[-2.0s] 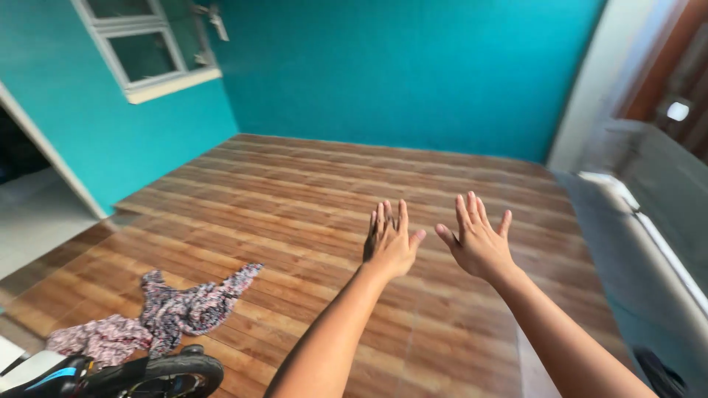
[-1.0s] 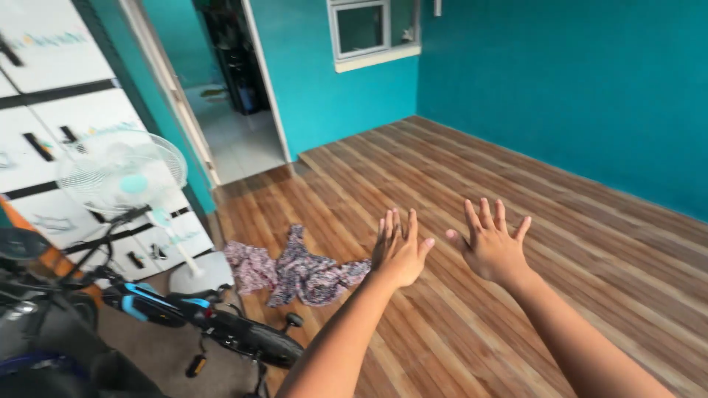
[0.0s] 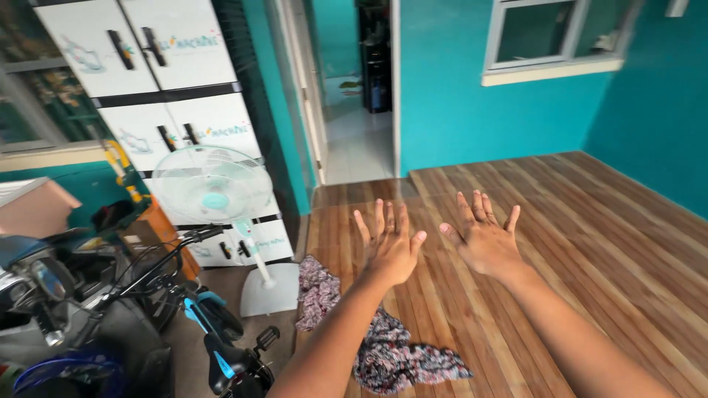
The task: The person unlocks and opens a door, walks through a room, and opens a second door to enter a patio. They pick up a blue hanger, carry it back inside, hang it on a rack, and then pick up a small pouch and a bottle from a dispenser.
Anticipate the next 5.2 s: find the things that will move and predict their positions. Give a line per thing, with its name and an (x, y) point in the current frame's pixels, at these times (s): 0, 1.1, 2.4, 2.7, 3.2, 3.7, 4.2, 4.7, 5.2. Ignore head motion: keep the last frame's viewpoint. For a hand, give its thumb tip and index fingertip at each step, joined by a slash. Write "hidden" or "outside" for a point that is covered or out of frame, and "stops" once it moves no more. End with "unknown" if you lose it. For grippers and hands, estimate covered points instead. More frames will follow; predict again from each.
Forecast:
left hand: (423, 232)/(400, 204) (390, 121)/(378, 112) (356, 91)/(348, 86) (352, 87)/(344, 83) (355, 74)/(347, 71) (349, 66)/(343, 63) (352, 66)/(347, 64) (357, 58)/(351, 56) (359, 56)/(355, 54)
right hand: (443, 226)/(463, 193) (400, 126)/(410, 112) (360, 90)/(367, 82) (355, 83)/(362, 76) (358, 74)/(363, 68) (355, 65)/(361, 59) (358, 65)/(364, 61) (360, 57)/(365, 53) (362, 56)/(367, 53)

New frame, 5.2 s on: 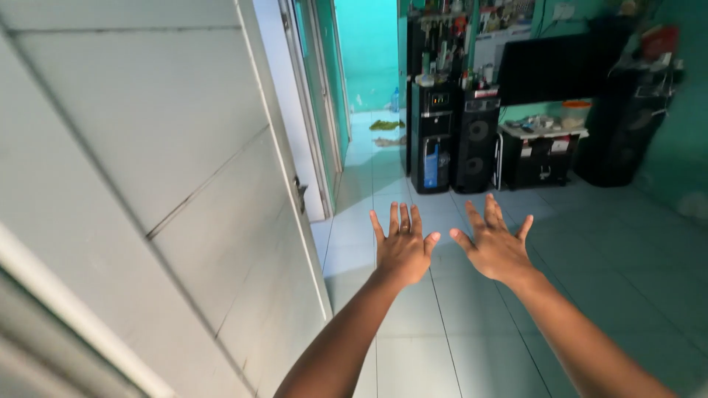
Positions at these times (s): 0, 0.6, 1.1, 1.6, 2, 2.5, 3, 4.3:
left hand: (436, 233)/(412, 209) (446, 169)/(432, 157) (450, 146)/(437, 138) (449, 123)/(440, 116) (453, 114)/(446, 108) (469, 97)/(460, 92) (470, 91)/(464, 87) (476, 83)/(469, 75)
right hand: (452, 230)/(472, 204) (461, 167)/(475, 152) (459, 149)/(468, 139) (458, 124)/(468, 116) (461, 115)/(469, 108) (473, 98)/(480, 91) (474, 93)/(481, 87) (479, 79)/(482, 72)

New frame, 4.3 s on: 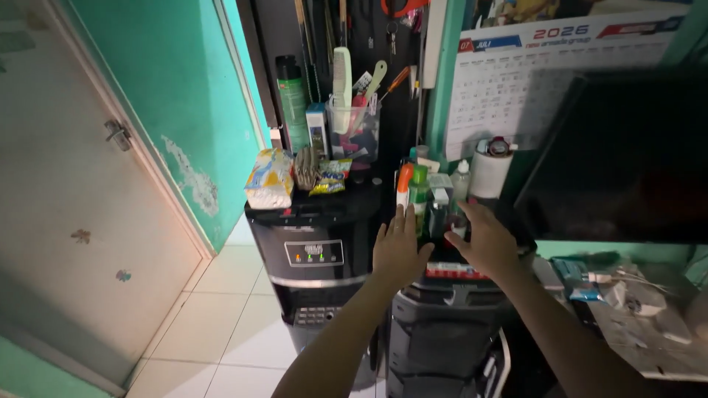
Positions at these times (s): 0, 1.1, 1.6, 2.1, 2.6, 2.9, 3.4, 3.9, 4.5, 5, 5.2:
purple and black coin pouch: (356, 175) (356, 175) (356, 175) (355, 165) (354, 155) (359, 152) (356, 160) (358, 174) (352, 157) (338, 161) (338, 169)
small silver coin: (376, 180) (376, 180) (376, 180) (371, 180) (367, 179) (363, 180) (368, 164) (369, 167) (369, 171) (365, 160) (368, 158)
left hand: (430, 248)/(407, 205) (417, 207)/(407, 173) (360, 184)/(354, 157) (360, 178)/(361, 170) (356, 158)/(352, 154) (356, 148)/(352, 145) (359, 156)/(358, 150) (359, 157)/(363, 160) (355, 149)/(347, 134) (344, 163)/(340, 160) (346, 168)/(335, 163)
right hand: (447, 235)/(461, 200) (416, 201)/(429, 174) (375, 180)/(375, 164) (379, 185)/(380, 186) (365, 180)/(370, 173) (357, 180)/(364, 185) (365, 166)/(382, 140) (362, 176)/(374, 173) (371, 164)/(375, 166) (360, 158)/(369, 151) (370, 149)/(368, 152)

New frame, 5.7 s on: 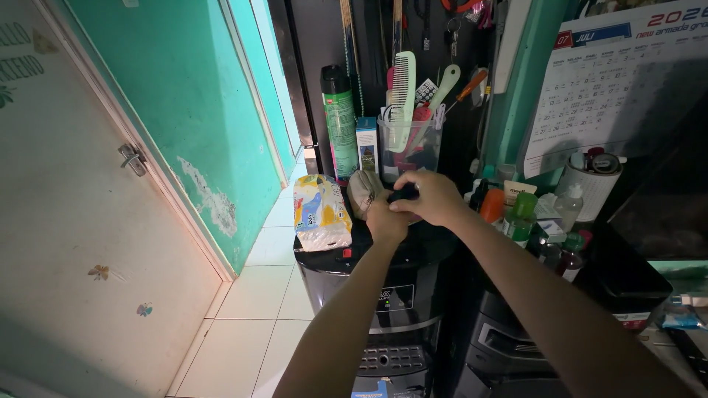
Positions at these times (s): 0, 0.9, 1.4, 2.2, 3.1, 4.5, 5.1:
purple and black coin pouch: (405, 199) (419, 220) (420, 217) (416, 224) (413, 225) (420, 224) (430, 211)
left hand: (415, 211)/(396, 195) (424, 219)/(411, 207) (418, 217)/(408, 199) (413, 221)/(397, 213) (403, 212)/(394, 218) (418, 206)/(413, 203) (438, 209)/(425, 198)
right hand: (393, 210)/(400, 188) (410, 217)/(411, 209) (417, 200)/(422, 199) (439, 203)/(446, 205) (407, 204)/(404, 195) (430, 212)/(428, 207) (434, 198)/(437, 193)

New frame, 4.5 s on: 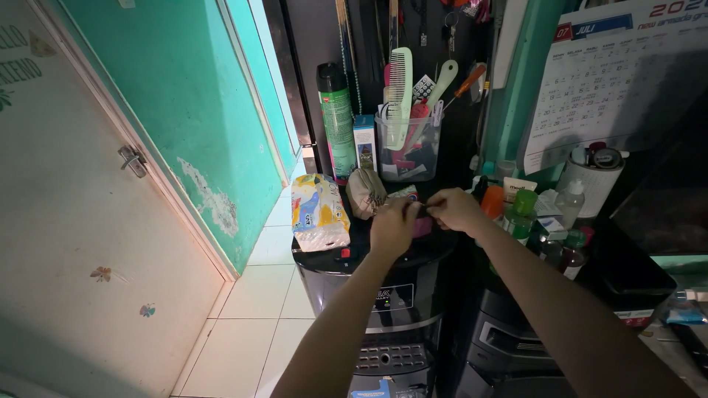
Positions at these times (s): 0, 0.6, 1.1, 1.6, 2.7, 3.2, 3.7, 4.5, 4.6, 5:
purple and black coin pouch: (419, 222) (429, 209) (435, 211) (423, 216) (418, 210) (410, 158) (395, 171) (386, 181) (388, 179) (390, 188)
left hand: (417, 204)/(411, 202) (437, 207)/(424, 197) (432, 200)/(424, 198) (411, 195)/(402, 194) (391, 193)/(381, 184) (402, 190)/(384, 168) (390, 197)/(368, 173) (388, 184)/(367, 164) (389, 184)/(380, 162) (387, 189)/(386, 183)
right hand: (430, 210)/(427, 206) (433, 197)/(436, 191) (433, 219)/(432, 208) (432, 213)/(435, 207) (427, 203)/(432, 196) (421, 152)/(428, 145) (404, 163)/(407, 160) (389, 182)/(394, 176) (394, 183)/(392, 174) (400, 231)/(398, 202)

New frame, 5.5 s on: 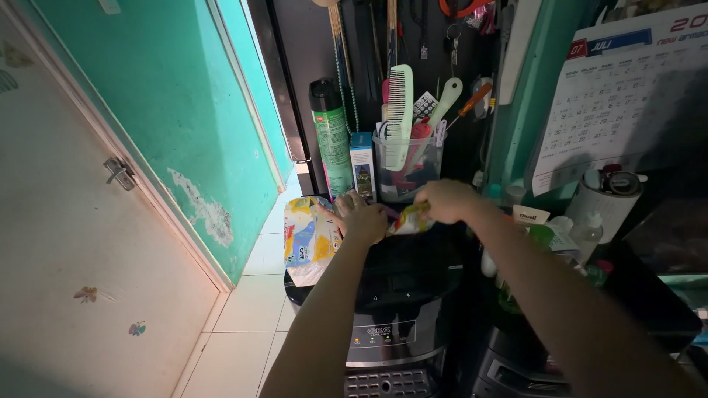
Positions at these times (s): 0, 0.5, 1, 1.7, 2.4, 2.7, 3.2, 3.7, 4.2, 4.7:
yellow snack packet: (412, 220) (416, 168) (457, 82) (427, 70) (426, 86) (427, 96) (419, 102) (422, 101) (425, 90) (423, 100)
left hand: (384, 213)/(375, 209) (388, 207)/(374, 196) (429, 162)/(416, 133) (430, 164)/(417, 129) (426, 155)/(408, 124) (425, 157)/(418, 139) (422, 158)/(414, 139) (420, 163)/(410, 132) stops
right hand: (425, 219)/(419, 209) (432, 166)/(437, 158) (476, 84)/(478, 82) (437, 78)/(446, 71) (429, 99)/(440, 72) (427, 108)/(439, 76) (424, 120)/(426, 106) (424, 116)/(424, 82) (435, 101)/(432, 83) (432, 116)/(431, 93)

